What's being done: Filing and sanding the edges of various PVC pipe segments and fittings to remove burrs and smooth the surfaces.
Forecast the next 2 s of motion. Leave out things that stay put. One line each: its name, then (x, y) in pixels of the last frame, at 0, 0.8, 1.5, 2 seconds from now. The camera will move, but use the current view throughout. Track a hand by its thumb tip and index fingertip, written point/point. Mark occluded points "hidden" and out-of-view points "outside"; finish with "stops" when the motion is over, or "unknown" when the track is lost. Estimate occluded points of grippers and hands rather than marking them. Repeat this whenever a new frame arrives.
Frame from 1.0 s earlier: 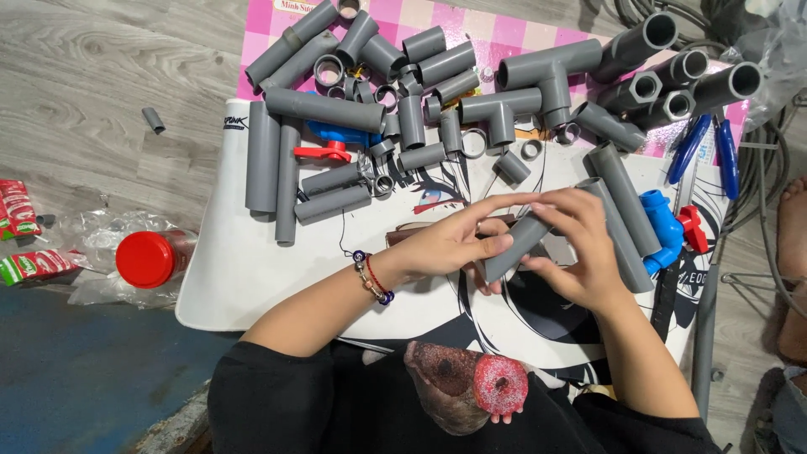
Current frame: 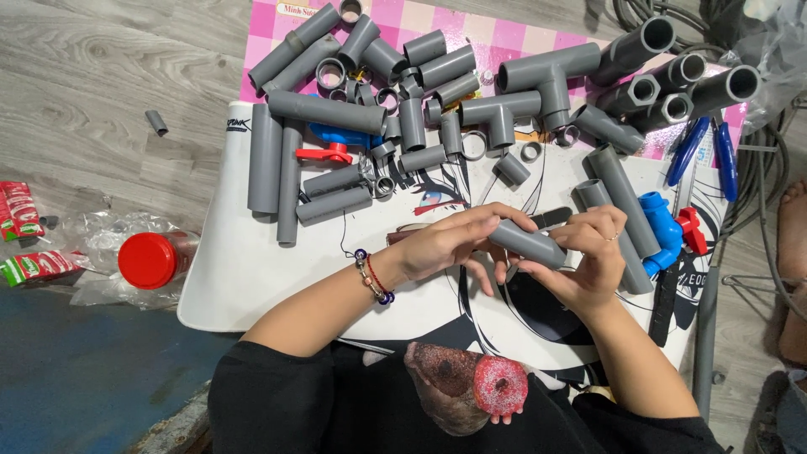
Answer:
left hand: (491, 214)/(531, 223) (493, 221)/(526, 220) (498, 237)/(527, 220) (498, 228)/(529, 221)
right hand: (518, 256)/(561, 238) (588, 233)/(538, 210) (651, 266)/(601, 240) (643, 231)/(626, 200)

